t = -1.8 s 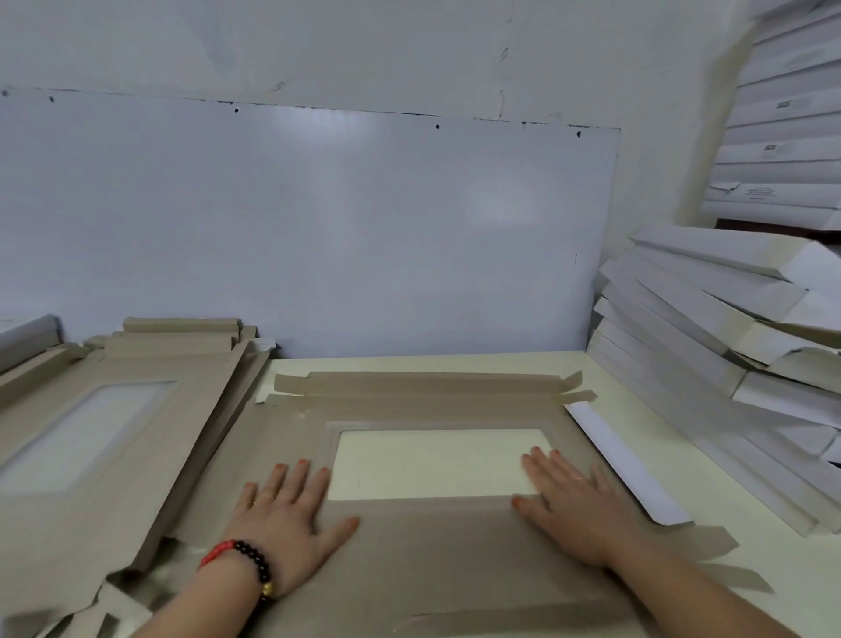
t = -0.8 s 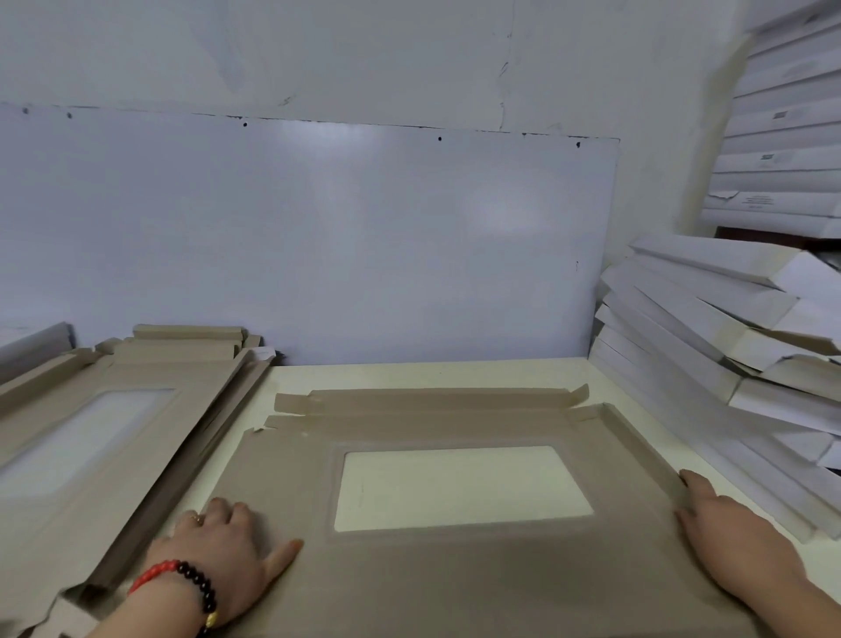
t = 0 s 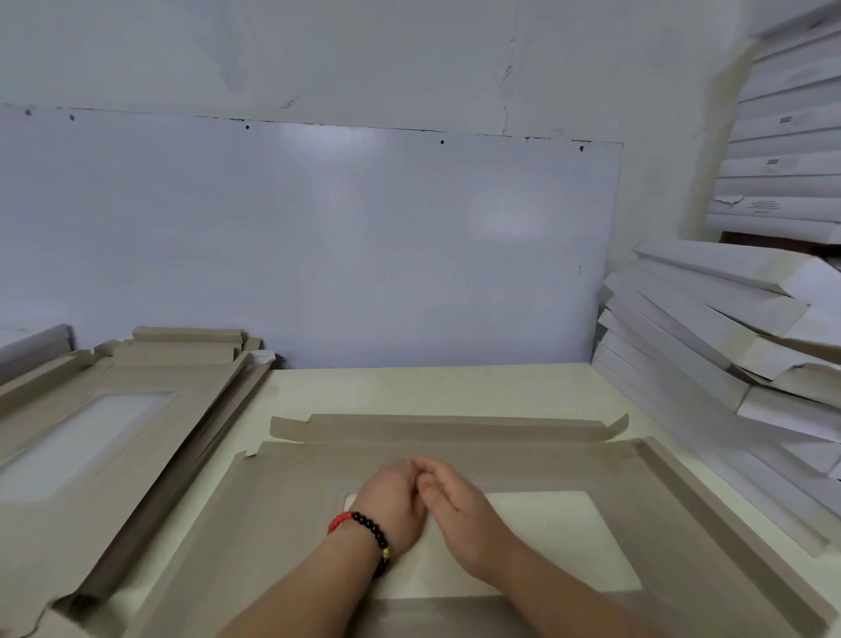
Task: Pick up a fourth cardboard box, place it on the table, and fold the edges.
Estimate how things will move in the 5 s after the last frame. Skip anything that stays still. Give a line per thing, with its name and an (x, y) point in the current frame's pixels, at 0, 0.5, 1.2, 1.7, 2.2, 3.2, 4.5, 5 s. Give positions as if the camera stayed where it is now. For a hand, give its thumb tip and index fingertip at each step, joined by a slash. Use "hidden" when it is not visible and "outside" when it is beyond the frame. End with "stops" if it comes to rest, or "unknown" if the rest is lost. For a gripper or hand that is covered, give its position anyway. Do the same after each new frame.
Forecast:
flat brown cardboard box with window: (480, 542) (476, 543) (472, 539) hidden hidden (447, 469) (455, 470) (456, 467)
left hand: (424, 480)/(431, 473) (350, 473)/(329, 439) (307, 461)/(300, 411) unknown
right hand: (420, 480)/(404, 463) (584, 461)/(586, 435) (653, 464)/(648, 437) unknown

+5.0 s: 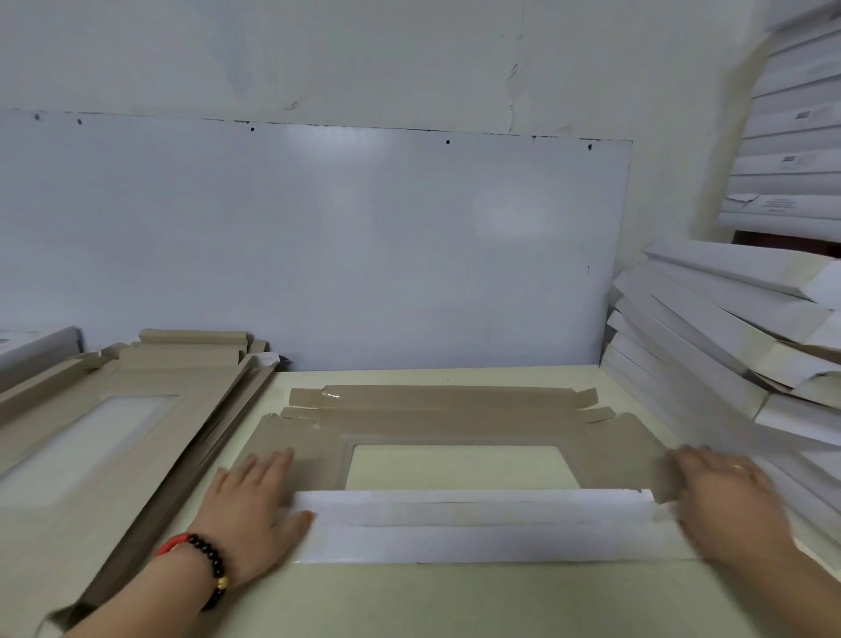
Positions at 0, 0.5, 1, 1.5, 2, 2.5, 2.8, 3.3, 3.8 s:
left hand: (309, 501)/(290, 441) (402, 544)/(384, 487) (433, 590)/(408, 567) (407, 552)/(394, 550) (444, 548)/(421, 520) (340, 548)/(321, 488) (291, 534)/(286, 482) outside/(328, 619) (364, 516)/(363, 530)
right hand: (691, 507)/(673, 469) (493, 516)/(494, 455) outside/(514, 615) (460, 555)/(468, 529) (437, 568)/(447, 512) (605, 540)/(600, 484) (664, 524)/(656, 478) (592, 613)/(585, 598) (542, 521)/(520, 510)

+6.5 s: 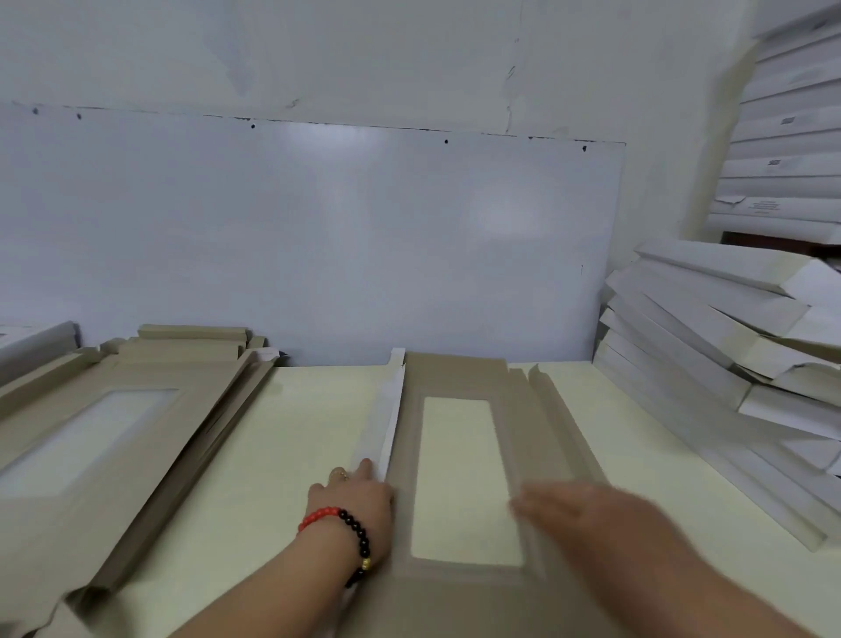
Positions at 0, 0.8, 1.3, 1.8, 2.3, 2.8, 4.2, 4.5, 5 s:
flat brown cardboard box with window: (463, 476) (453, 481) (474, 488) (468, 486) (466, 481) (466, 483) (468, 491) (466, 483) (467, 482)
left hand: (367, 512)/(387, 506) (483, 515)/(453, 491) (385, 566)/(387, 571) (389, 526)/(384, 516) (417, 525)/(407, 470) (326, 497)/(319, 455) (446, 576)/(442, 571) (449, 551)/(446, 535) (381, 523)/(378, 475)
right hand: (517, 514)/(483, 490) outside/(544, 595) (545, 561)/(514, 560) (494, 511)/(510, 499) (486, 513)/(481, 462) (601, 502)/(599, 461) (486, 588)/(499, 562) (468, 591)/(480, 578) (537, 514)/(527, 469)

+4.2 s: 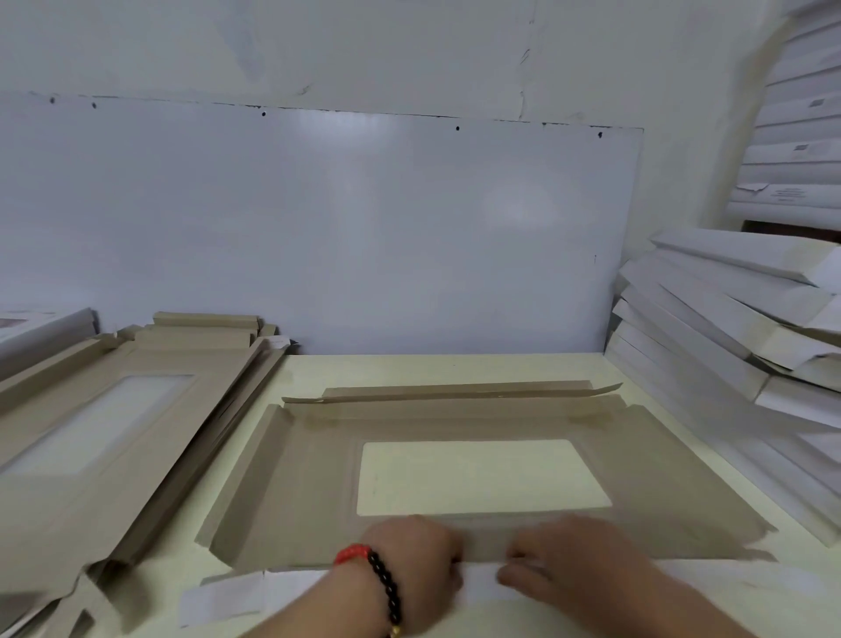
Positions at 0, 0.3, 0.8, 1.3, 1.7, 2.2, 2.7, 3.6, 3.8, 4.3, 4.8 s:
flat brown cardboard box with window: (476, 478) (474, 471) (474, 469) (476, 468) (473, 467) (475, 465) (475, 467) (475, 467) (477, 463) (481, 462) (466, 456)
left hand: (452, 560)/(448, 555) (456, 536)/(452, 521) (389, 507)/(386, 461) (359, 526)/(358, 530) (368, 585)/(369, 561) (456, 505)/(443, 475) (378, 495)/(371, 453) (374, 535)/(379, 511) (380, 506)/(402, 499) (446, 534)/(476, 492) (378, 563)/(381, 553)
right hand: (492, 573)/(506, 548) (474, 575)/(486, 563) (544, 502)/(535, 458) (614, 525)/(620, 525) (587, 553)/(594, 564) (468, 483)/(462, 477) (550, 491)/(553, 451) (642, 542)/(630, 529) (629, 610)/(605, 572) (538, 587)/(520, 510) (553, 500)/(555, 507)

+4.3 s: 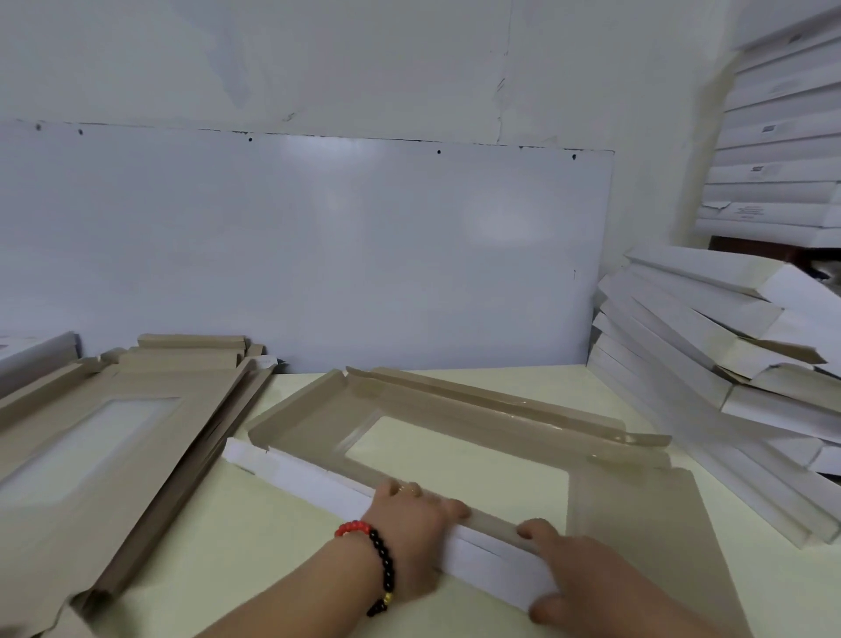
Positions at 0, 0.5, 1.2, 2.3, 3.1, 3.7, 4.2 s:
flat brown cardboard box with window: (467, 476) (451, 472) (434, 473) (426, 469) (433, 460) stops
left hand: (434, 550)/(462, 507) (367, 582)/(370, 572) (324, 526)/(340, 537) (368, 576)/(357, 582) (383, 541)/(397, 478) (389, 535)/(374, 490) (396, 538)/(392, 492)
right hand: (523, 599)/(505, 523) (536, 512)/(537, 518) (624, 563)/(609, 572) (572, 603)/(593, 577) (500, 556)/(477, 512) (496, 531)/(498, 482) (553, 606)/(576, 612)

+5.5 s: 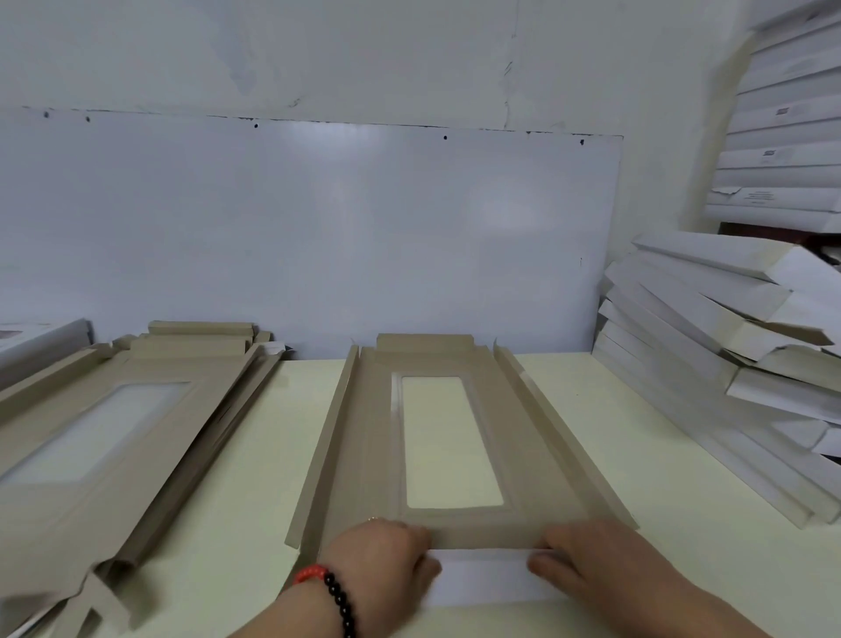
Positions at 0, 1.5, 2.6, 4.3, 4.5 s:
flat brown cardboard box with window: (444, 442) (444, 444) (445, 446) (452, 467) (459, 476)
left hand: (437, 546)/(417, 553) (457, 542)/(445, 486) (414, 524)/(413, 528) (393, 542)/(400, 501) (410, 568)/(415, 514)
right hand: (524, 547)/(560, 567) (446, 540)/(441, 479) (521, 529)/(504, 514) (668, 573)/(627, 504) (612, 518)/(595, 545)

